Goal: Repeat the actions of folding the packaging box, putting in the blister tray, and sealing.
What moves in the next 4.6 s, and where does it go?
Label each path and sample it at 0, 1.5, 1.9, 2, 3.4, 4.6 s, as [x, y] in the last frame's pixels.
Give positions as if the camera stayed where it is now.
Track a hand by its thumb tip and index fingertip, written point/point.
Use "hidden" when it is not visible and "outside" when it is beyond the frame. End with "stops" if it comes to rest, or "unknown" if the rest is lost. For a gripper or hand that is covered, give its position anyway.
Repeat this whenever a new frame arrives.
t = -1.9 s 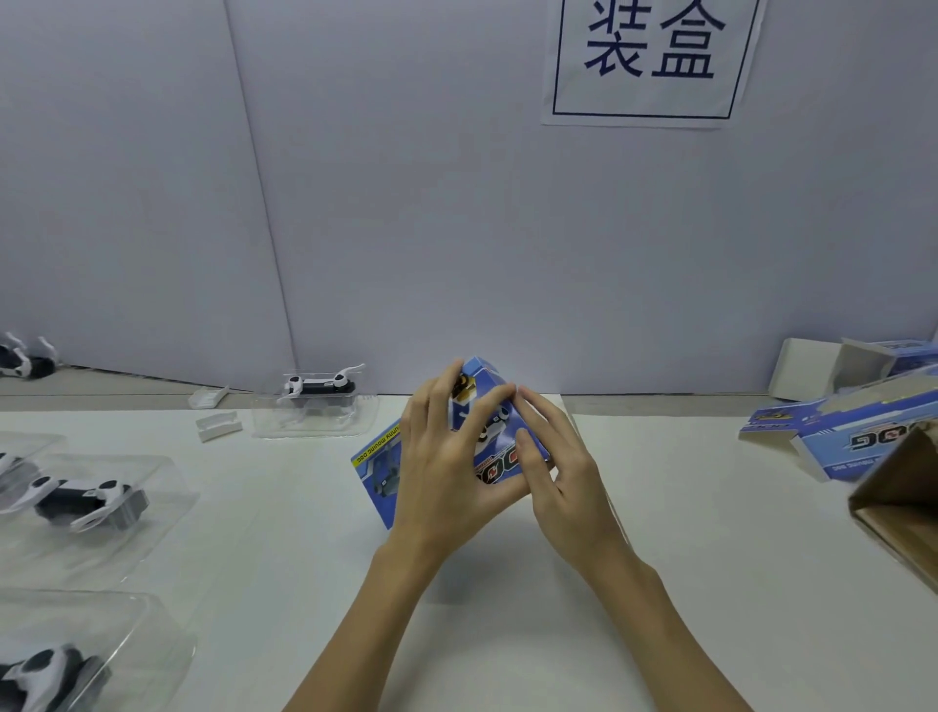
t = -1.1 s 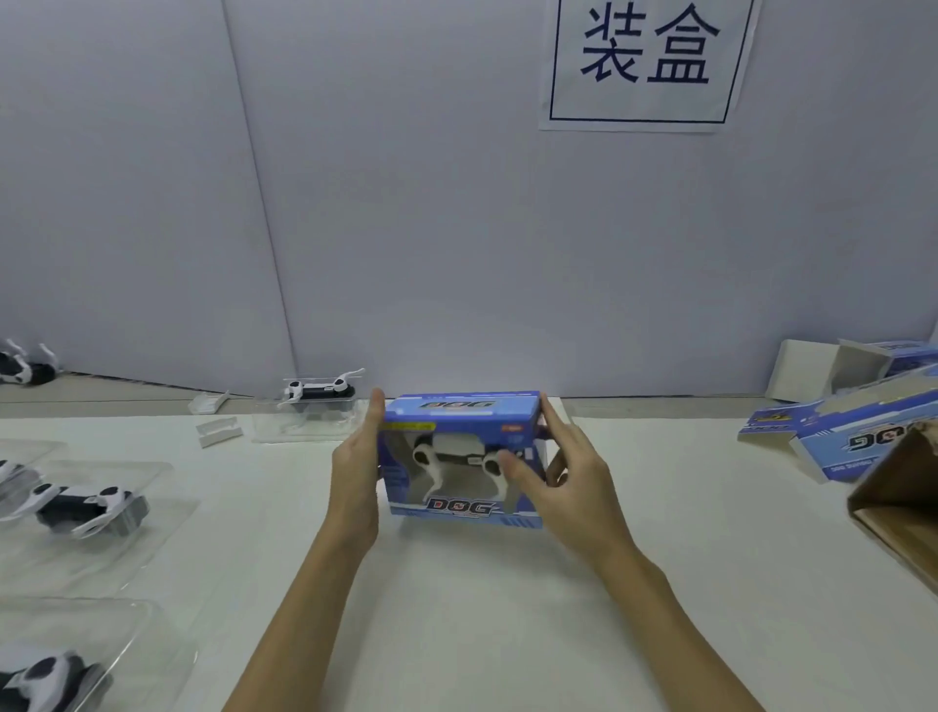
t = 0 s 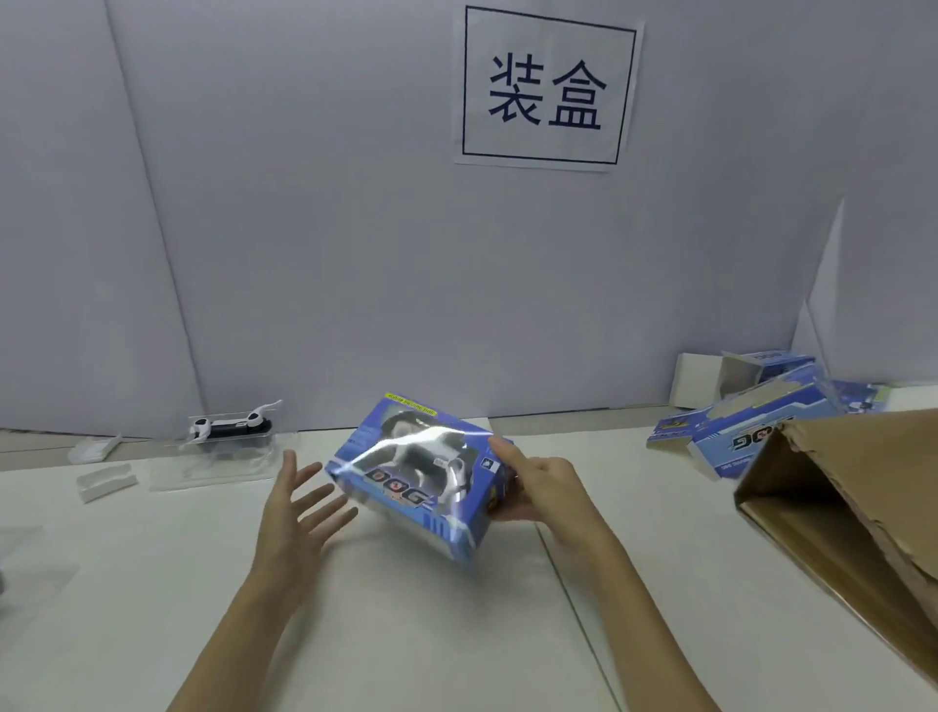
blue DOG toy box: [421, 473] [926, 548] hidden hidden hidden hidden
blue DOG toy box: [762, 423] [735, 430] [589, 414] [508, 417] [447, 528] [440, 514]
left hand: [301, 453]/[332, 467] [372, 493]/[388, 519] [383, 505]/[386, 498] [394, 504]/[381, 475] [419, 457]/[417, 438] [425, 461]/[391, 415]
right hand: [489, 445]/[503, 496] [654, 455]/[682, 442] [569, 437]/[571, 399] [556, 425]/[549, 394] [496, 426]/[490, 425] [494, 435]/[490, 423]

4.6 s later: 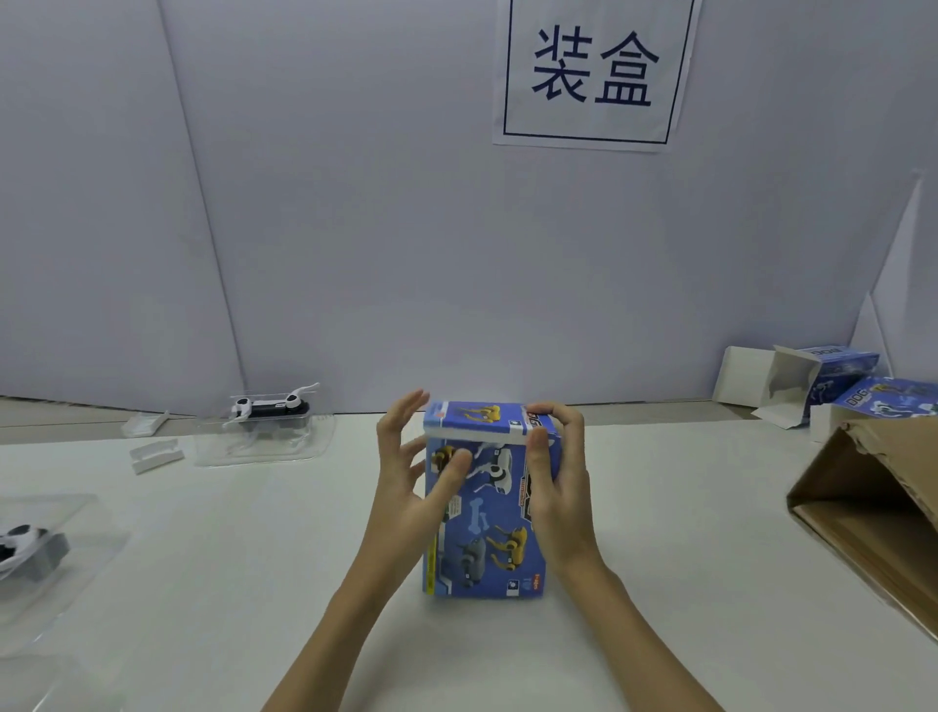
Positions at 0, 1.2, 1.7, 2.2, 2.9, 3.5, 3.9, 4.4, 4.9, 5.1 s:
blue DOG toy box: [485, 502] hidden hidden [336, 470] [390, 437] [370, 448] [374, 456] [382, 463] [398, 445] [377, 472]
clear blister tray with robot dog: hidden outside outside [393, 408] [504, 449] [501, 488] [520, 480] [520, 499] [508, 500] [502, 504]

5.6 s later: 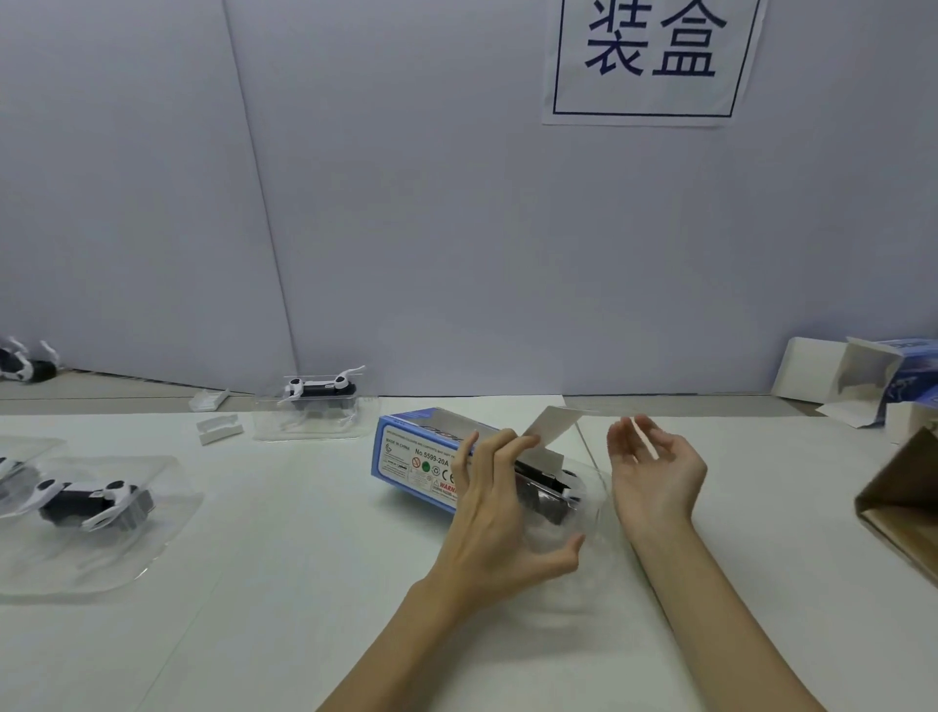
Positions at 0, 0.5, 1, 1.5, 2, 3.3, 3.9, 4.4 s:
blue DOG toy box: [447, 460] [454, 455] [497, 434] [500, 478] [499, 484] [500, 481] [500, 480] [503, 465]
clear blister tray with robot dog: [539, 489] [520, 457] [491, 436] [499, 425] [497, 412] hidden hidden hidden
left hand: [582, 527]/[533, 436] [541, 479]/[520, 412] [470, 419]/[453, 363] [477, 409]/[426, 382] [470, 417]/[473, 399] [448, 395]/[458, 386] [456, 397]/[462, 398] [490, 423]/[444, 379]
right hand: [640, 437]/[635, 420] [568, 425]/[536, 440] [534, 422]/[536, 423] [554, 411]/[561, 385] [559, 406]/[535, 385] [570, 406]/[539, 391] [526, 425]/[534, 394] [545, 411]/[552, 392]

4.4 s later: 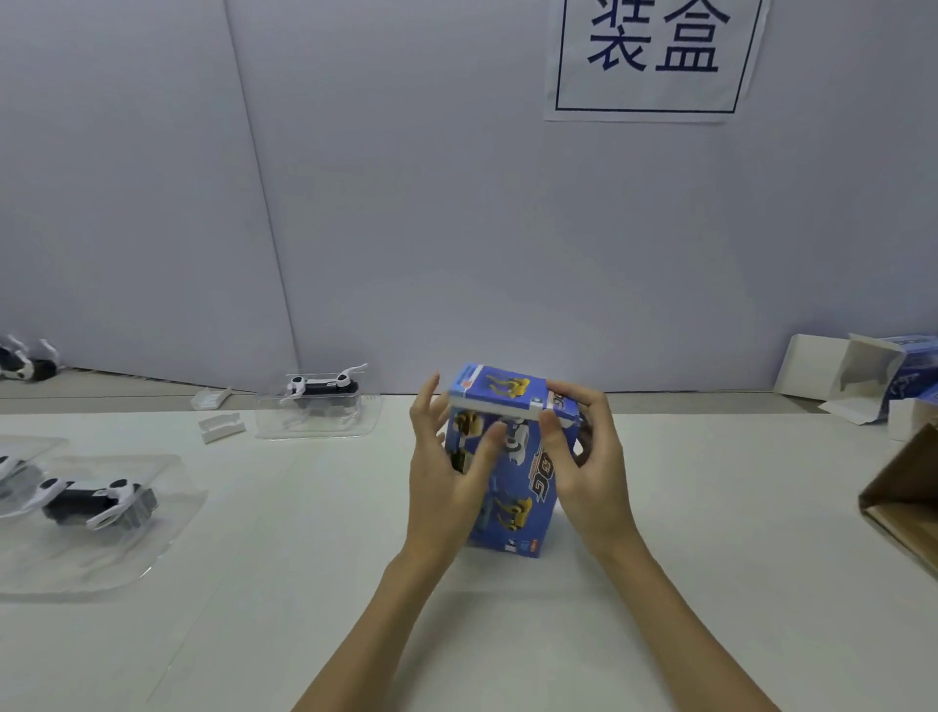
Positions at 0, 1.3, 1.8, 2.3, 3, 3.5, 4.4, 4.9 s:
blue DOG toy box: [507, 462] [461, 448] [459, 449] [470, 443] [462, 466] stops
left hand: [495, 420]/[448, 376] [537, 501]/[524, 425] [536, 495]/[523, 426] [544, 470]/[505, 404] [544, 459]/[494, 394] [528, 449]/[487, 368] [545, 451]/[500, 371] [538, 446]/[499, 378]
right hand: [550, 408]/[556, 389] [537, 427]/[531, 382] [530, 431]/[518, 382] [536, 425]/[531, 374] [546, 411]/[529, 384] [516, 426]/[521, 374] [545, 418]/[534, 381] [533, 419]/[523, 383]

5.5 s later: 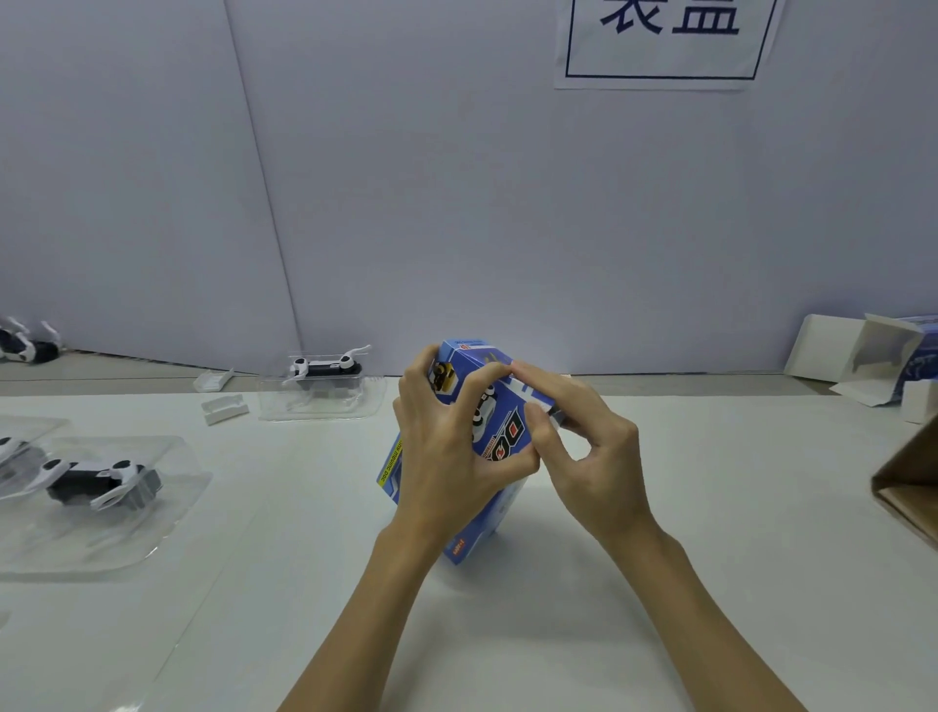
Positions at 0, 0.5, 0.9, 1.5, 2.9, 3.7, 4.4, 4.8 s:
blue DOG toy box: [466, 445] [469, 442] [464, 445] [464, 443] [532, 424] outside hidden hidden
clear blister tray with robot dog: hidden hidden hidden hidden [534, 415] outside hidden hidden
left hand: [540, 432]/[498, 363] [558, 428]/[529, 384] [545, 421]/[507, 368] [538, 420]/[506, 369] [507, 426]/[485, 398] [440, 411]/[461, 429] [508, 489]/[513, 483] [541, 453]/[516, 457]
right hand: [538, 401]/[527, 361] [558, 390]/[540, 358] [531, 412]/[525, 366] [531, 405]/[518, 374] [589, 389]/[577, 389] [822, 354]/[845, 383] [679, 410]/[669, 402] [746, 369]/[760, 361]

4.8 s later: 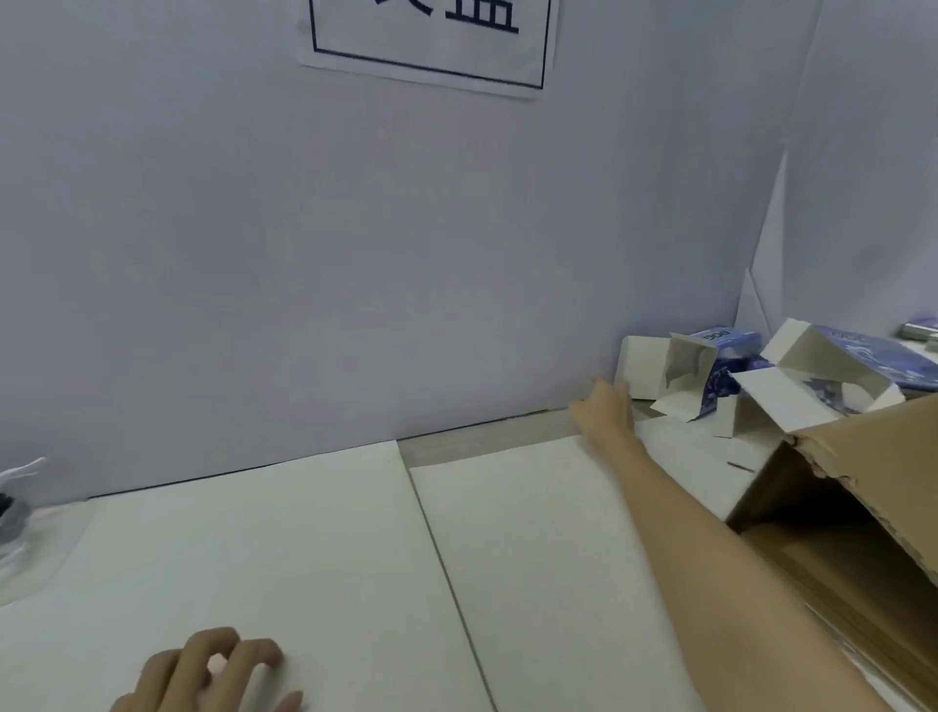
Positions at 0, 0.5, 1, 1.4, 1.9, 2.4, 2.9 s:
blue DOG toy box: [706, 370] [685, 377] [507, 460] [275, 616] outside outside outside
left hand: [300, 650]/[272, 648] [297, 696]/[279, 681] [272, 674]/[235, 707] [315, 650]/[253, 520] [191, 591]/[180, 518] [195, 590]/[143, 487] [134, 549]/[62, 446]
right hand: [582, 404]/[593, 392] [606, 424]/[609, 417] [432, 536]/[406, 465] [296, 600]/[233, 508] [340, 523]/[404, 411] [308, 551]/[328, 460] [339, 502]/[389, 417]

